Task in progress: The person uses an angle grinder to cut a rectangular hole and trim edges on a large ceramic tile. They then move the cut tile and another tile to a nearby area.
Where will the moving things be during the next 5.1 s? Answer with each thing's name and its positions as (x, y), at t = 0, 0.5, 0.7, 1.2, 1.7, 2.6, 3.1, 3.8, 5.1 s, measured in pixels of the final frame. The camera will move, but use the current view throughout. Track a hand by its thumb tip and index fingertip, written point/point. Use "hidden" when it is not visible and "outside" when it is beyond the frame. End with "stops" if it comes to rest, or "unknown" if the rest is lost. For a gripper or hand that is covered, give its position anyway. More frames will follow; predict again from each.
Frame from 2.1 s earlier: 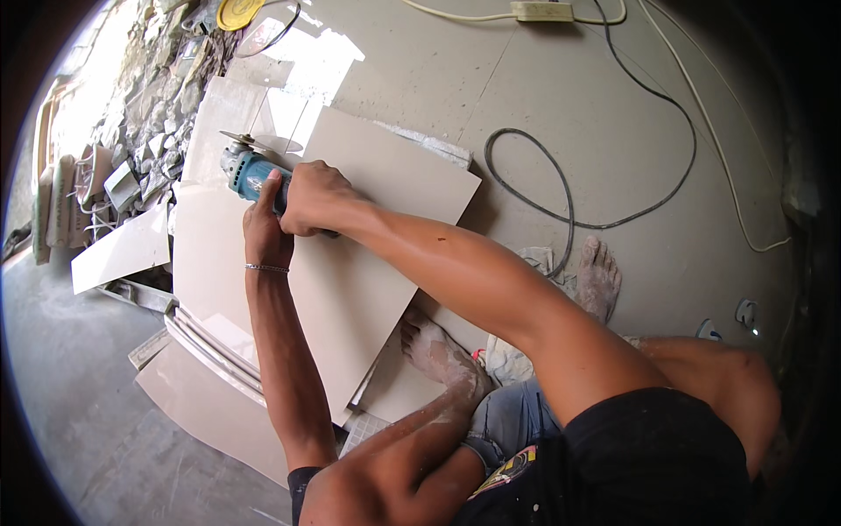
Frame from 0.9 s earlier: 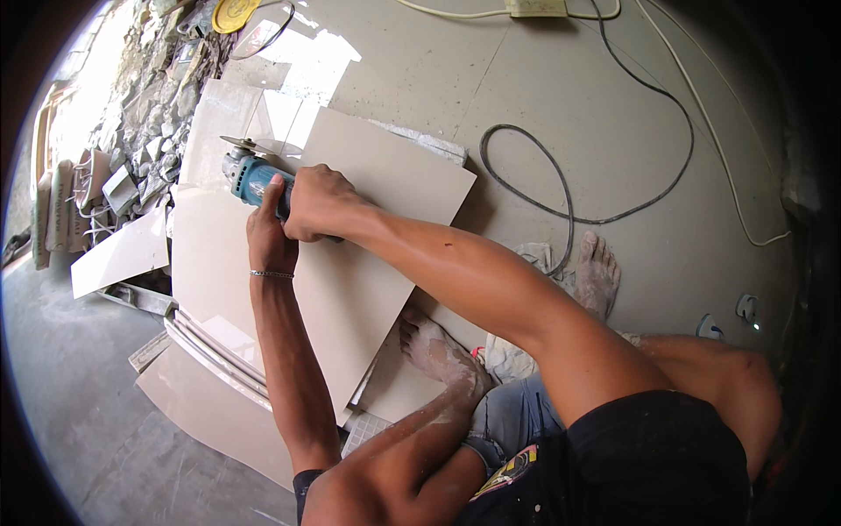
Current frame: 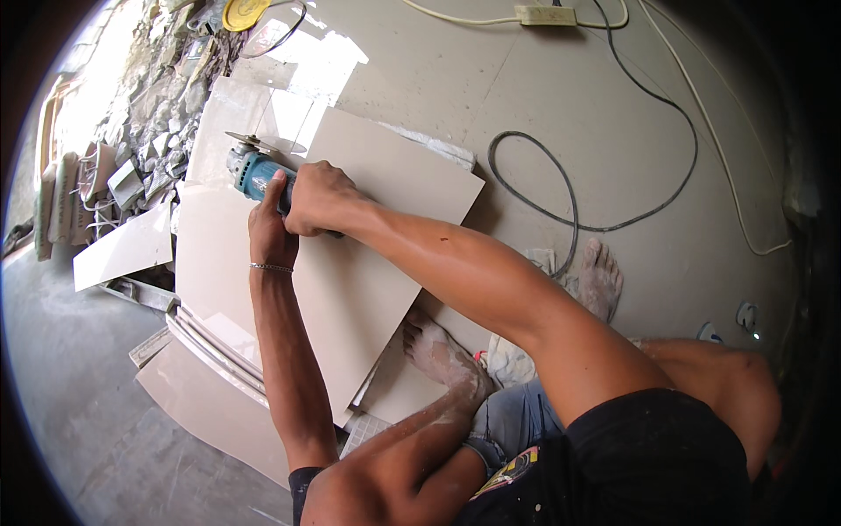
right hand: (307, 225)/(316, 201) (319, 228)/(327, 207) (319, 229)/(329, 203) (319, 230)/(329, 204) (319, 231)/(328, 206) stops

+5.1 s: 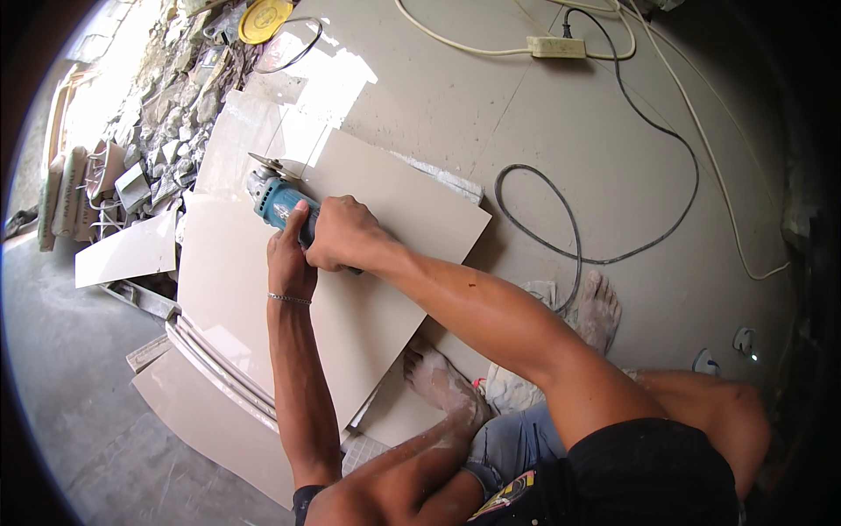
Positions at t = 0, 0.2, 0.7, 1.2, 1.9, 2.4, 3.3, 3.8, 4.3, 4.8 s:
teal angle grinder: (289, 209) (289, 210) (290, 210) (290, 210) (276, 202) (277, 203) (278, 202) (295, 204) (321, 209) (324, 208)
left hand: (298, 204)/(312, 212) (299, 203)/(312, 213) (299, 203)/(311, 211) (302, 204)/(313, 213) (291, 198)/(299, 205) (289, 197)/(301, 204) (291, 198)/(304, 204) (308, 199)/(316, 206) (332, 204)/(334, 215) (334, 202)/(341, 218)
right hand: (328, 255)/(336, 236) (328, 255)/(338, 233) (328, 257)/(339, 232) (325, 260)/(340, 232) (310, 253)/(329, 231) (307, 252)/(326, 230) (312, 250)/(328, 223) (329, 245)/(346, 225) (341, 245)/(357, 221) (340, 244)/(353, 222)

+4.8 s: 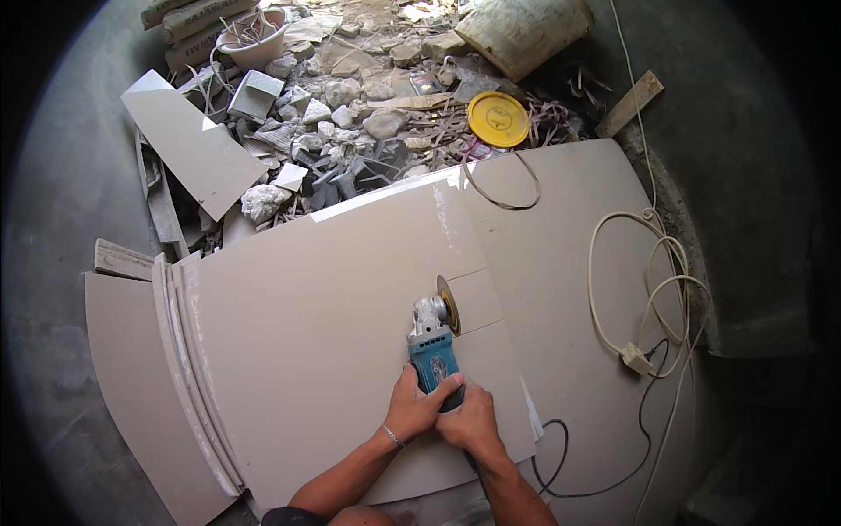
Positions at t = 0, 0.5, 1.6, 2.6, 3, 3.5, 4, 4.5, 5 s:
left hand: (457, 374)/(434, 373) (453, 376)/(434, 370) (452, 373)/(431, 371) (450, 376)/(439, 369) (449, 375)/(439, 371) (450, 374)/(440, 369) (450, 374)/(441, 371) (450, 375)/(440, 371) (452, 403)/(397, 356)
right hand: (434, 405)/(448, 391) (434, 403)/(448, 390) (429, 404)/(446, 392) (426, 403)/(446, 392) (426, 404)/(447, 393) (428, 403)/(446, 392) (426, 403)/(446, 393) (427, 404)/(447, 393) (420, 415)/(442, 399)

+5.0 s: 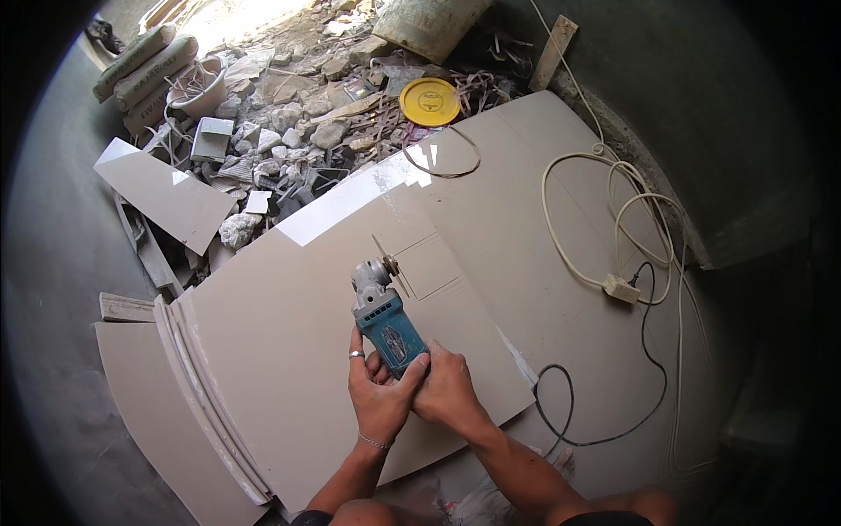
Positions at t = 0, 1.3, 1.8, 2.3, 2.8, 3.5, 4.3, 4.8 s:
teal angle grinder: (392, 333) (543, 299) (547, 263) (543, 266) (547, 274) (552, 286) stops
small rectangular tile offcut: (427, 266) (427, 266) (427, 266) (428, 276) (435, 283) (417, 252) (421, 290) (421, 254)
left hand: (421, 359)/(367, 328) (546, 346)/(532, 329) (462, 426)/(474, 402) (453, 446)/(470, 426) (454, 462)/(475, 440) (459, 464)/(478, 444) stops
right hand: (398, 378)/(419, 362) (528, 350)/(548, 331) (539, 294)/(563, 282) (536, 299)/(561, 284) (543, 310)/(569, 298) (439, 259)/(452, 232) (451, 250)/(471, 227) (408, 266)/(428, 251)

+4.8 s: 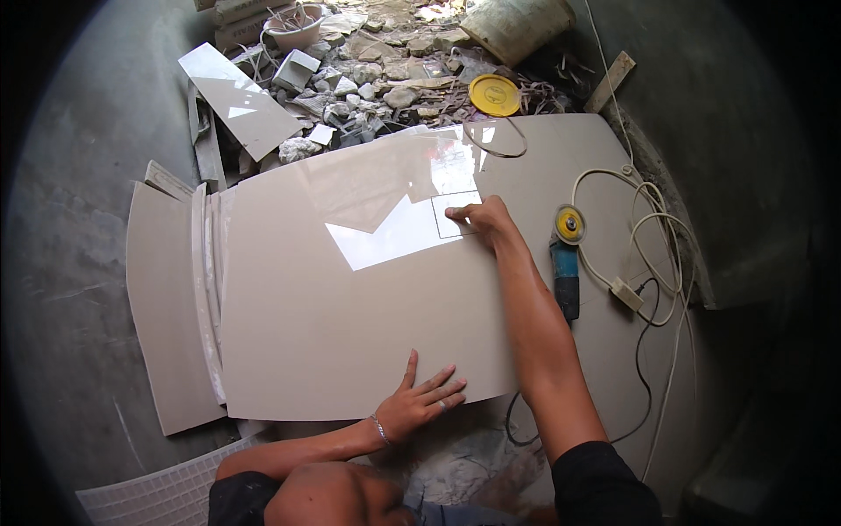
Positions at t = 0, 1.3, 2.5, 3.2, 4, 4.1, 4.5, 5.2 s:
large beige ceramic tile: (364, 274) (335, 271) (377, 284) (379, 263) (334, 124) (346, 114) (273, 110) (293, 189)
small rectangular tile offcut: (456, 214) (354, 106) hidden hidden hidden hidden hidden hidden
left hand: (439, 407)/(461, 395) (446, 411)/(461, 402) (371, 150)/(344, 156) (356, 117)/(332, 132) unknown
right hand: (446, 209)/(464, 207) (357, 111)/(362, 119) (471, 396)/(470, 394) (474, 397)/(472, 395) (682, 282)/(667, 272) (716, 259)/(699, 242) unknown

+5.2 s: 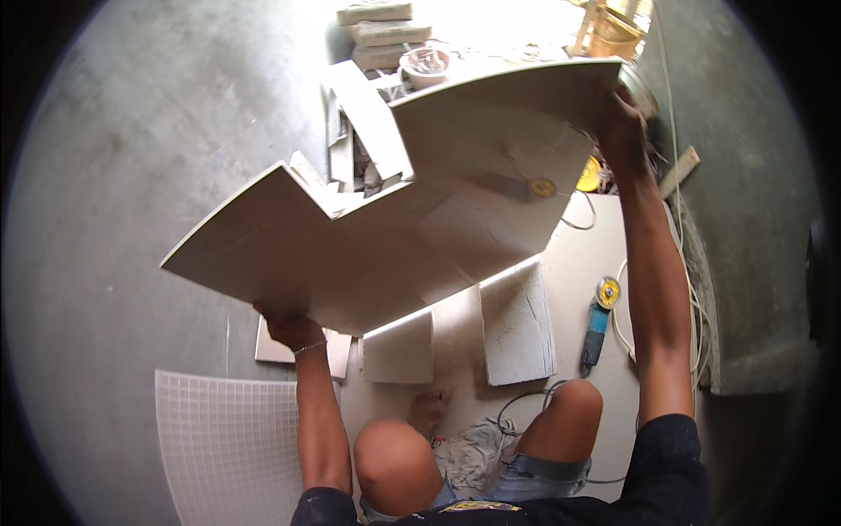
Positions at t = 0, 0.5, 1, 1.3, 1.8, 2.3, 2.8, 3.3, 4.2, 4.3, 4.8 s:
teal angle grinder: (598, 322) (598, 322) (598, 322) (598, 322) (593, 319) (675, 327) (726, 379) (724, 84) (324, 76) (326, 76) (335, 70)
large beige ceramic tile: (427, 224) (430, 250) (437, 249) (465, 244) (463, 244) (464, 272) (489, 283) (477, 284) (426, 285) stops
left hand: (253, 301)/(260, 284) (259, 322)/(270, 303) (246, 262)/(194, 242) (270, 262)/(238, 251) (257, 289)/(223, 277) (278, 295)/(248, 292) (315, 350)/(312, 340) (373, 334)/(392, 310) (398, 170)/(401, 182) (399, 170)/(394, 182) (410, 176)/(402, 176)
right hand: (606, 85)/(589, 75) (582, 108)/(571, 95) (586, 137)/(589, 128) (604, 301)/(616, 309) (577, 329)/(585, 331) (659, 360)/(651, 319) (709, 397)/(695, 365) (709, 77)/(647, 77) (370, 39)/(325, 84) (381, 37)/(320, 79) (399, 38)/(330, 78)

